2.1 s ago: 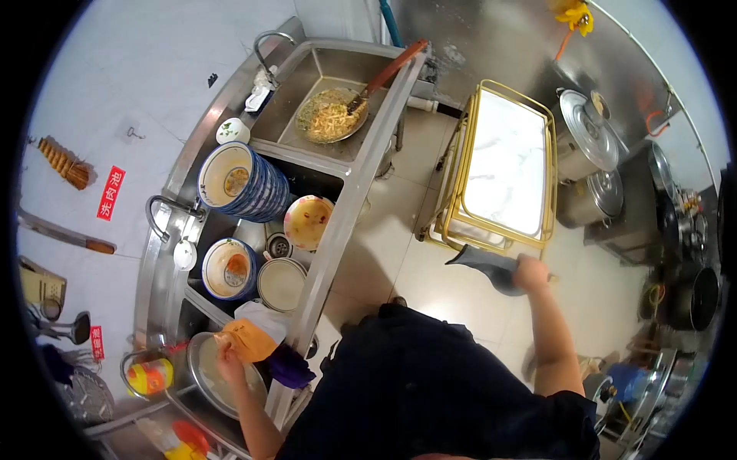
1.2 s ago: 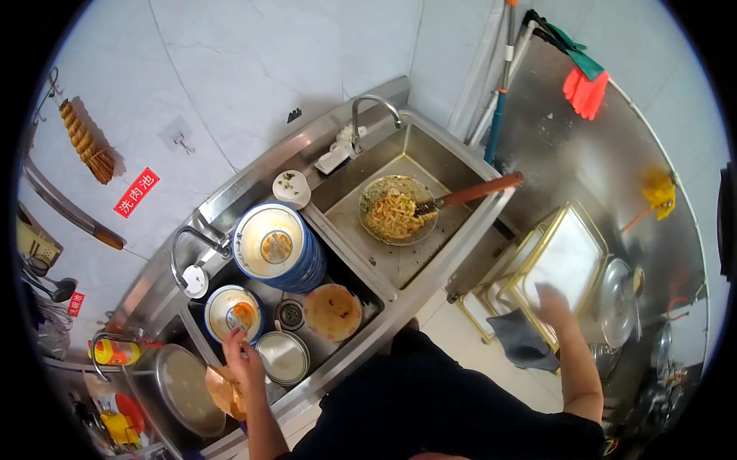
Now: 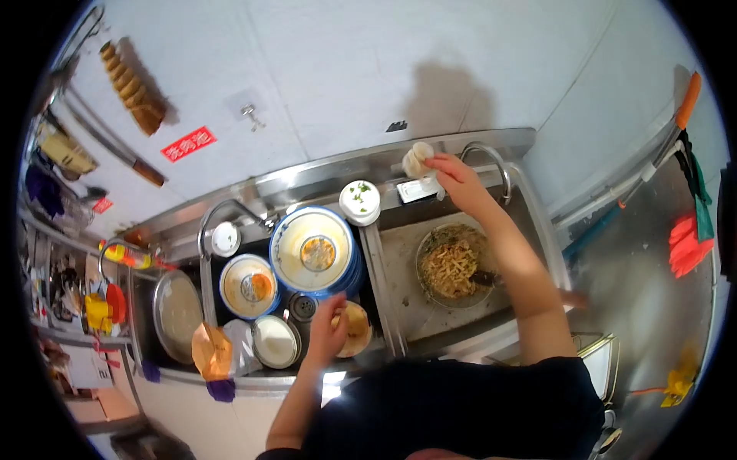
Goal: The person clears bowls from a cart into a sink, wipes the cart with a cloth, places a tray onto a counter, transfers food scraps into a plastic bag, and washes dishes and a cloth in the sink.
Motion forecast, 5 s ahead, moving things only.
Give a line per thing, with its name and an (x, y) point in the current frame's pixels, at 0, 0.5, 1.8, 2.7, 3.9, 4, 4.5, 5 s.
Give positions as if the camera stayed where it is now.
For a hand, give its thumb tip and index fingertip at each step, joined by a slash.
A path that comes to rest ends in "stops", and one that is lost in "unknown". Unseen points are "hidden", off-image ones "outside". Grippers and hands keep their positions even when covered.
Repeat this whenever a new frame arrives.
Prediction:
clear plastic bag: (418, 160) (359, 291) (336, 327) (355, 351) (377, 328) (386, 346) (410, 328) (381, 344)
left hand: (343, 314)/(340, 297) (358, 308)/(347, 284) (338, 344)/(337, 327) (361, 353)/(350, 339) (384, 348)/(383, 342) (375, 345)/(377, 342) (369, 352)/(349, 324) (350, 327)/(347, 311)
right hand: (436, 177)/(428, 165) (373, 306)/(370, 295) (360, 335)/(352, 324) (375, 363)/(379, 360) (387, 346)/(381, 330) (401, 333)/(395, 322) (436, 318)/(423, 311) (421, 355)/(412, 346)

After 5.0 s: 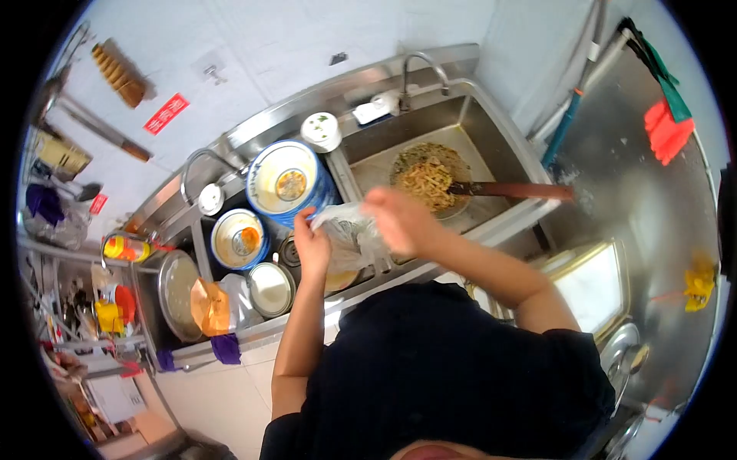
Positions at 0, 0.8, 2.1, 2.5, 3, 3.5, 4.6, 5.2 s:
clear plastic bag: (349, 235) (390, 218) (376, 182) (358, 152) (433, 194) (421, 208) stops
wooden-handled mesh strainer: (431, 181) (431, 181) (431, 180) (447, 175) (487, 159) (473, 157) (420, 186) (432, 188)
pile of food scraps: (427, 184) (427, 184) (426, 184) (443, 180) (482, 166) (468, 166) (417, 214) (416, 208)
left hand: (318, 226)/(314, 211) (346, 262)/(354, 247) (325, 193)/(323, 161) (310, 162)/(312, 124) (381, 179)/(388, 154) (393, 191)/(399, 171) (391, 199)/(384, 188) (389, 206)/(384, 190)
right hand: (380, 223)/(368, 213) (408, 216)/(403, 183) (492, 200)/(493, 198) (503, 209)/(496, 206) (542, 213)/(537, 206) (539, 214)/(535, 202) (496, 230)/(484, 206) (505, 246)/(496, 217)

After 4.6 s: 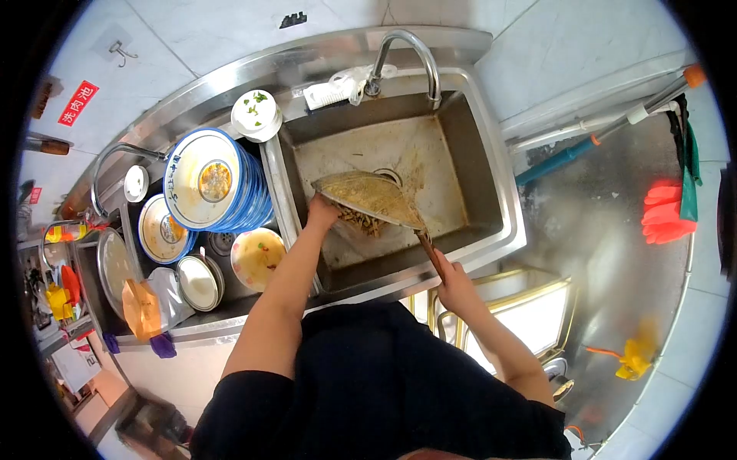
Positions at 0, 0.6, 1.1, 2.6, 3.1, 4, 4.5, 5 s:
clear plastic bag: (359, 224) (360, 221) (364, 216) (364, 212) (367, 211) (351, 226) stops
wooden-handled mesh strainer: (370, 199) (382, 206) (384, 202) (412, 188) (423, 183) (409, 180) (414, 179) (417, 181)
pile of food scraps: (362, 220) (363, 211) (363, 211) (363, 211) (367, 210) (347, 224) stops
left hand: (332, 205)/(327, 188) (329, 212)/(327, 190) (326, 209)/(326, 187) (344, 192)/(341, 180) (358, 190)/(359, 183) (349, 196)/(359, 191) (354, 200)/(358, 199) (389, 255)/(387, 252)
right hand: (446, 283)/(440, 252) (451, 303)/(450, 269) (455, 301)/(452, 267) (471, 299)/(472, 265) (473, 299)/(476, 267) (463, 296)/(466, 263) stops

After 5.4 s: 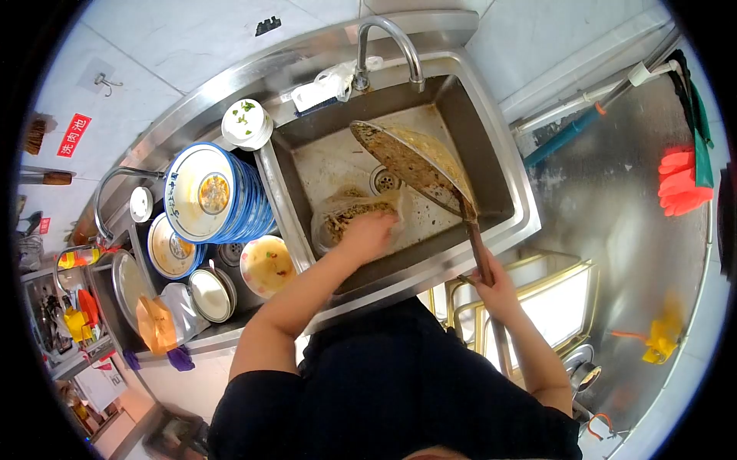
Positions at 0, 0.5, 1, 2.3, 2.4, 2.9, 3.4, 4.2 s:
clear plastic bag: (355, 220) (362, 218) (359, 213) (355, 233) (356, 236) (356, 221) (352, 225) (340, 231)
wooden-handled mesh strainer: (412, 164) (405, 167) (404, 170) (367, 199) (362, 200) (417, 157) (407, 157) (377, 178)
pile of food scraps: (348, 220) (354, 220) (362, 210) (344, 228) (344, 230) (350, 214) (350, 212) (338, 223)
left hand: (384, 231)/(391, 223) (332, 207)/(329, 201) (362, 210)/(354, 202) (354, 254)/(349, 251) (353, 254)/(349, 251) (347, 263)/(345, 263) (326, 287)/(327, 286) (327, 273)/(325, 269)
right hand: (479, 284)/(481, 247) (479, 291)/(482, 253) (477, 289)/(478, 252) (452, 279)/(441, 241) (452, 283)/(441, 243) (493, 254)/(492, 222) (483, 206)/(483, 196) (355, 221)/(356, 217)

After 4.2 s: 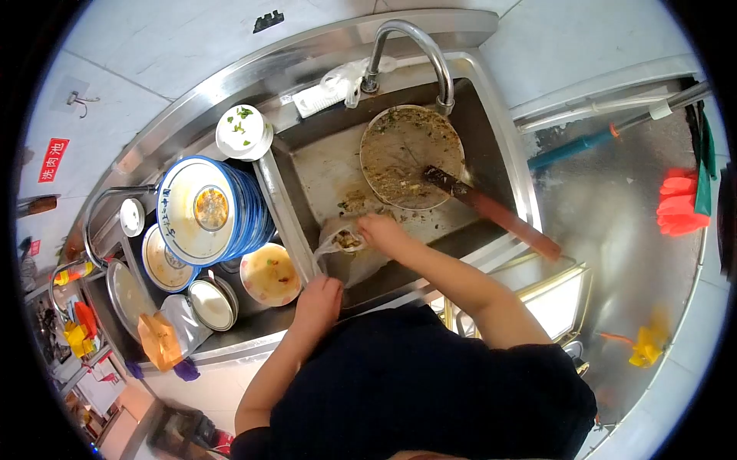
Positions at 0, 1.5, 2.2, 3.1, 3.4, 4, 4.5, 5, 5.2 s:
clear plastic bag: (349, 247) (357, 311) (339, 309) (193, 448) (190, 457) outside outside outside outside
pile of food scraps: (348, 240) (378, 307) (322, 315) (200, 447) (199, 457) outside outside outside outside
left hand: (338, 294)/(337, 289) (339, 321)/(342, 311) (222, 404)/(204, 399) outside outside outside outside outside outside
right hand: (362, 234)/(363, 229) (388, 314)/(388, 290) (372, 304)/(382, 306) (183, 456)/(177, 449) (180, 459)/(179, 457) outside outside outside outside

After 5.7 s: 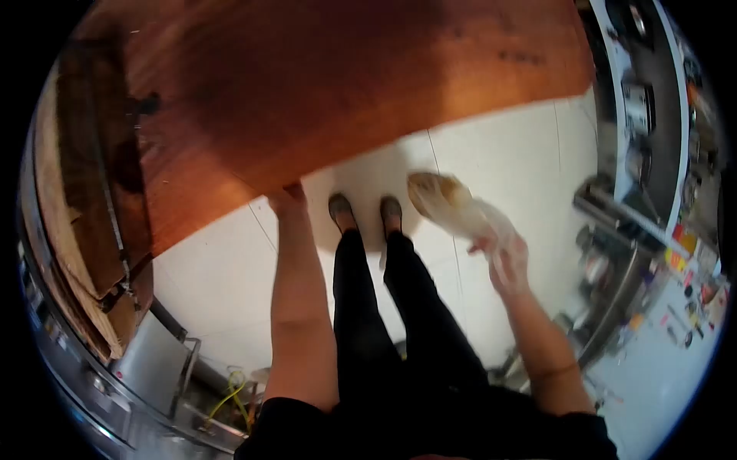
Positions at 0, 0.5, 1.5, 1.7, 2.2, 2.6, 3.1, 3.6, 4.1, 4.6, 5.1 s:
clear plastic bag: (457, 212) (318, 184) hidden hidden hidden hidden hidden hidden hidden hidden hidden
purple cloth: (627, 321) (627, 321) (627, 321) (627, 321) (627, 321) (627, 321) (627, 321) (628, 321) (607, 344) (603, 350) (631, 313)
left hand: (267, 167)/(270, 168) (195, 159)/(211, 146) (342, 202)/(342, 206) (420, 237)/(418, 230) (595, 245)/(595, 239) (632, 262)/(630, 261) (640, 310)/(638, 308) (644, 311)/(642, 310) (637, 324)/(636, 323) (638, 326)/(636, 324) (647, 309)/(645, 306)
right hand: (485, 234)/(481, 219) (321, 175)/(313, 155) (510, 310)/(509, 301) (529, 340)/(528, 332) (574, 347)/(574, 340) (528, 376)/(527, 370) (602, 353)/(606, 351) (630, 327)/(633, 325) (607, 353)/(609, 351) (604, 358)/(606, 356) (631, 326)/(633, 324)

